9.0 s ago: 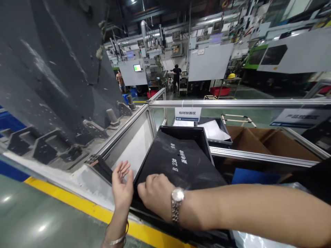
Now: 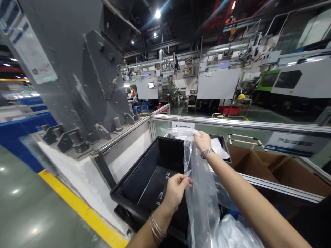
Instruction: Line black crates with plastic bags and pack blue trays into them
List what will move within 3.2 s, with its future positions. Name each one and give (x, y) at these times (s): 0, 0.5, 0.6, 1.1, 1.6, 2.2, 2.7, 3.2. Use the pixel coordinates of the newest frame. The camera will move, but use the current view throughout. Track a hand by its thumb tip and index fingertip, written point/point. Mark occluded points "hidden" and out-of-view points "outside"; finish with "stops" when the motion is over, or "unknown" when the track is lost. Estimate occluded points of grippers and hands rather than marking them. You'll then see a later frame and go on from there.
clear plastic bag: (201, 186) (199, 192) (200, 191) (203, 189) (215, 196) (200, 187) stops
left hand: (193, 178)/(190, 182) (184, 172)/(183, 176) (186, 172)/(183, 177) (195, 171)/(190, 177) (219, 183)/(208, 180) (198, 182)/(195, 186) unknown
right hand: (193, 136)/(193, 139) (188, 164)/(194, 170) (188, 175)/(194, 183) (210, 165)/(205, 170) (210, 176)/(205, 181) (200, 186)/(195, 184) unknown

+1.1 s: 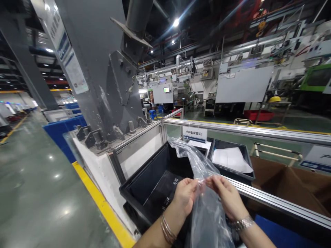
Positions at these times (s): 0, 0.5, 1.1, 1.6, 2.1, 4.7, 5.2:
clear plastic bag: (206, 200) (218, 210) (203, 197) (204, 198) (206, 199) (180, 174) hidden
left hand: (198, 179)/(193, 184) (223, 196)/(214, 191) (199, 191)/(198, 195) unknown
right hand: (215, 175)/(212, 180) (214, 187)/(210, 192) (203, 195)/(200, 193) unknown

